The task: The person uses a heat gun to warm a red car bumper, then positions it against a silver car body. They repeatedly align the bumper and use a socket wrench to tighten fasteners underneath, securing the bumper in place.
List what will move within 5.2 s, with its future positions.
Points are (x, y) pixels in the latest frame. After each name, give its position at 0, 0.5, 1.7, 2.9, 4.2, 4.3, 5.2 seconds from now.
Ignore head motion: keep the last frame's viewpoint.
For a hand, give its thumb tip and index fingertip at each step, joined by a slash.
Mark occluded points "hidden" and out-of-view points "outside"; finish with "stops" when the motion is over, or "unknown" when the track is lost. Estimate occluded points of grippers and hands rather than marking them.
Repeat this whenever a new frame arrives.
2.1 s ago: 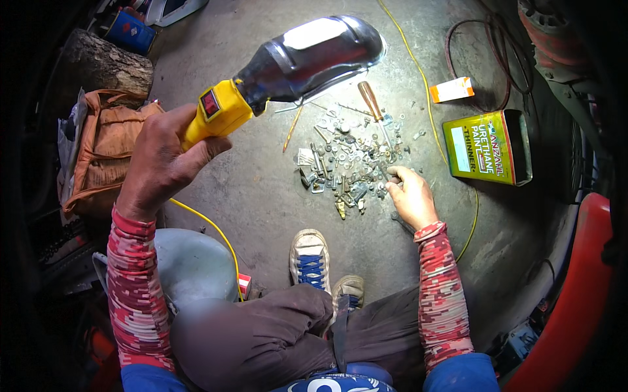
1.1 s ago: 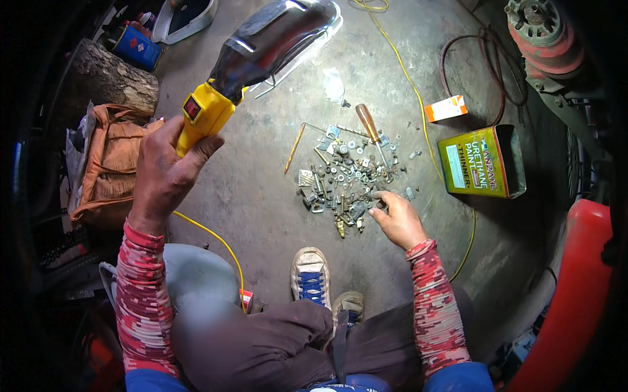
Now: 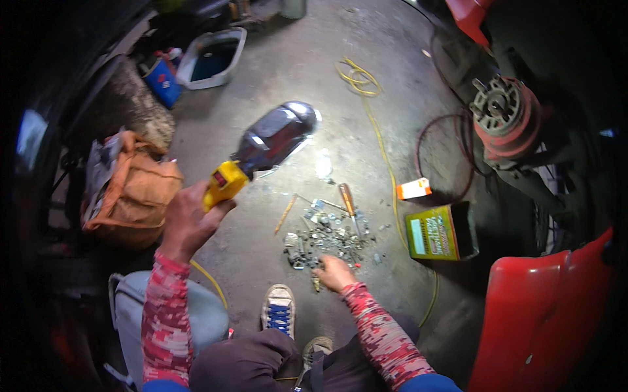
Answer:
work light with yellow handle: (257, 157) (306, 227) hidden hidden hidden hidden hidden
left hand: (231, 204)/(215, 192) (270, 265)/(254, 254) unknown
right hand: (316, 271)/(323, 265) (312, 332)/(317, 320) outside unknown

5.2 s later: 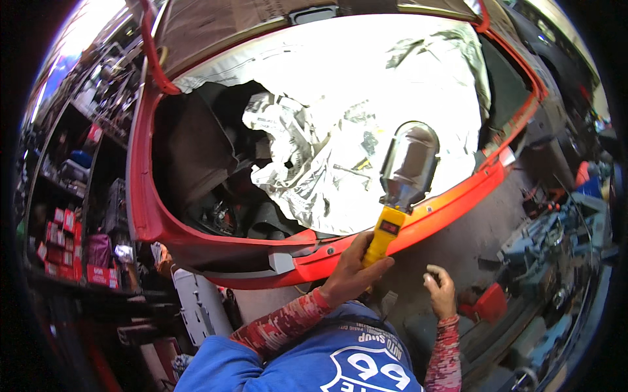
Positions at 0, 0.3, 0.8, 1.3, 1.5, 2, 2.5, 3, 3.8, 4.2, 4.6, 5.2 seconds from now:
work light with yellow handle: (402, 191) (347, 167) (262, 151) (232, 167) (226, 158) (237, 157) (255, 186) (260, 196) (262, 190) (242, 152) (319, 121) (336, 120)
crumpled newspaper sheet: (292, 152) (292, 152) (290, 127) (295, 141) (291, 135) (294, 136) stops
left hand: (391, 261)/(383, 240) (357, 244)/(347, 232) (316, 215)/(304, 210) (273, 205)/(279, 210) (255, 202)/(263, 203) (266, 193)/(271, 194) (271, 205)/(273, 208) (280, 216)/(284, 218) (277, 215)/(280, 217) (275, 210)/(278, 211) (335, 208)/(332, 202) (339, 215)/(334, 211)
right hand: (428, 278)/(430, 268) (377, 217)/(374, 211) (265, 230)/(258, 222) (300, 221)/(294, 221) (313, 212)/(299, 212) (296, 206)/(289, 195) (275, 174)/(279, 173) (278, 178)/(281, 177) (276, 197)/(276, 194) (276, 201)/(275, 196) (391, 164)/(393, 157) (356, 182)/(362, 179)

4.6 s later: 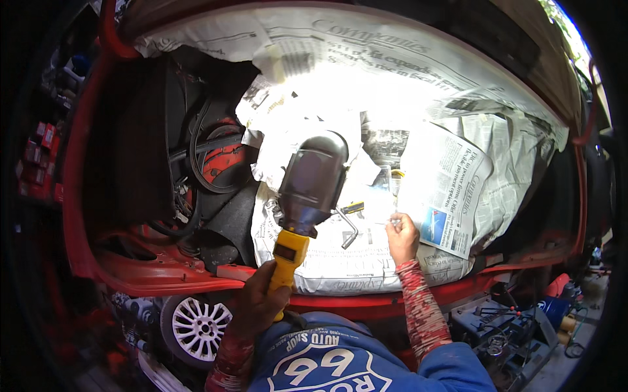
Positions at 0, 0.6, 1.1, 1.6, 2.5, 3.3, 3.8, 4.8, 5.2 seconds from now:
work light with yellow handle: (305, 214) (322, 257) (322, 273) (364, 268) (466, 242) (544, 256) hidden hidden hidden
L-shaped metal socket wrench: (349, 226) (339, 211) (408, 285) (403, 348) (471, 356) (538, 303) (567, 248) (514, 208) (517, 229)
left hand: (288, 289)/(290, 274) (289, 302)/(287, 287) (296, 282)/(296, 273) (321, 265)/(315, 263) (423, 227)/(415, 226) (531, 301)/(525, 297) (565, 249)/(562, 252) (515, 210)/(510, 217) (519, 225)/(516, 228)
right hand: (388, 225)/(395, 217) (340, 221)/(350, 219) (410, 289)/(405, 300) (411, 343)/(401, 349) (471, 353)/(465, 353) (533, 309)/(528, 311) (565, 257)/(561, 257) (550, 164)/(549, 165) (523, 137)/(521, 139)

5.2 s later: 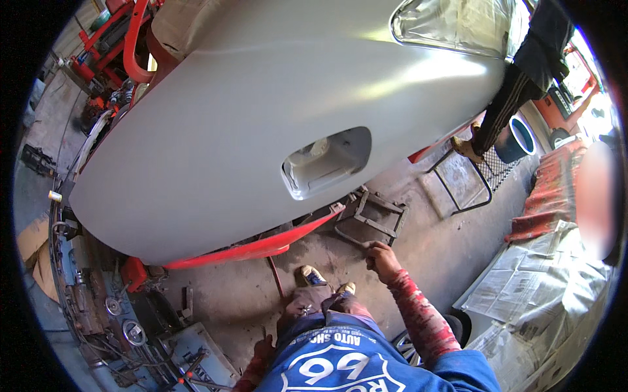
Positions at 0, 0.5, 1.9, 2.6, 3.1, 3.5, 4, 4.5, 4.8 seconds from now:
L-shaped metal socket wrench: (264, 336) (276, 301) hidden hidden hidden hidden hidden hidden hidden
red car bumper: (260, 247) (260, 247) (226, 183) (228, 174) (221, 168) (212, 170) (207, 171) (185, 179) (188, 176)
left hand: (277, 344)/(270, 339) (280, 302)/(285, 308) (293, 245)/(291, 244) (250, 249)/(250, 231) (252, 252)/(251, 233) (252, 252)/(251, 234) (250, 251)/(251, 234) (252, 251)/(252, 234) (252, 249)/(253, 230)
right hand: (368, 249)/(364, 247) (343, 212)/(343, 213) (350, 178)/(337, 180) (350, 182)/(343, 188) (306, 193)/(303, 188) (283, 206)/(277, 193) (279, 201)/(272, 188) (279, 209)/(272, 197) (280, 211)/(273, 198)

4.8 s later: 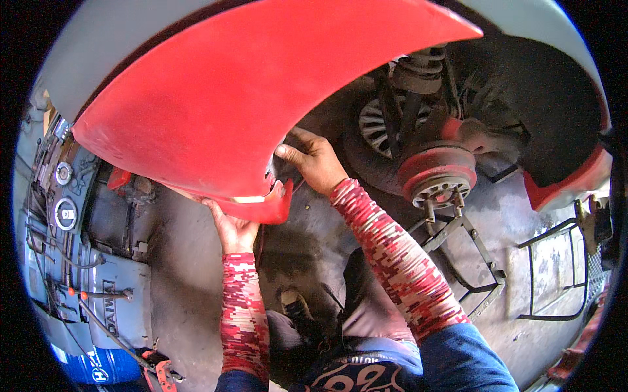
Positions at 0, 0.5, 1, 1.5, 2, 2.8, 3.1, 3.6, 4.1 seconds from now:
red car bumper: (226, 98) (236, 122) (226, 116) (229, 127) (244, 107) (251, 110) (244, 139) (268, 136) (264, 133)
right hand: (277, 151)/(282, 129) (365, 101)/(353, 61) (435, 30)/(407, 33) (433, 61)/(408, 51) (484, 61)/(451, 28) (455, 41)/(447, 12) (455, 81)/(433, 42) (456, 18)/outside (479, 33)/(464, 5)

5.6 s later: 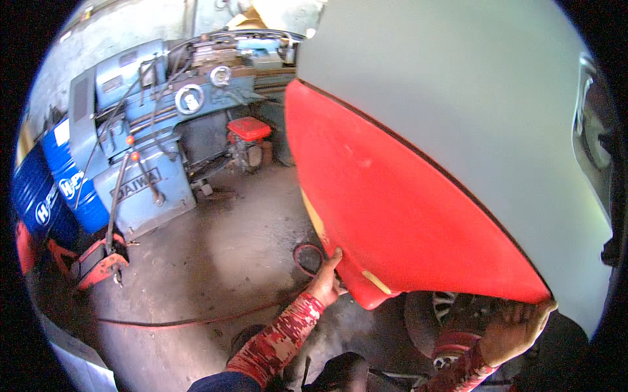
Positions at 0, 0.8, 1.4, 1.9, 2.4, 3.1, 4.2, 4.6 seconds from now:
red car bumper: (392, 211) (359, 175) (364, 175) (391, 211) (340, 166) (444, 213) (484, 241) (389, 205)
left hand: (333, 248)/(344, 252) (300, 170)/(325, 172) (307, 168)/(331, 172) (264, 127)/(275, 133) (292, 91)/(296, 90) (360, 125)/(355, 79) (437, 182)/(431, 111) (290, 186)/(298, 194)
right hand: (552, 304)/(541, 301) (549, 311)/(540, 287) (552, 306)/(547, 291) (566, 309)/(564, 295) (561, 318)/(562, 309) (533, 287)/(544, 274) (535, 282)/(537, 266) (521, 272)/(543, 279)

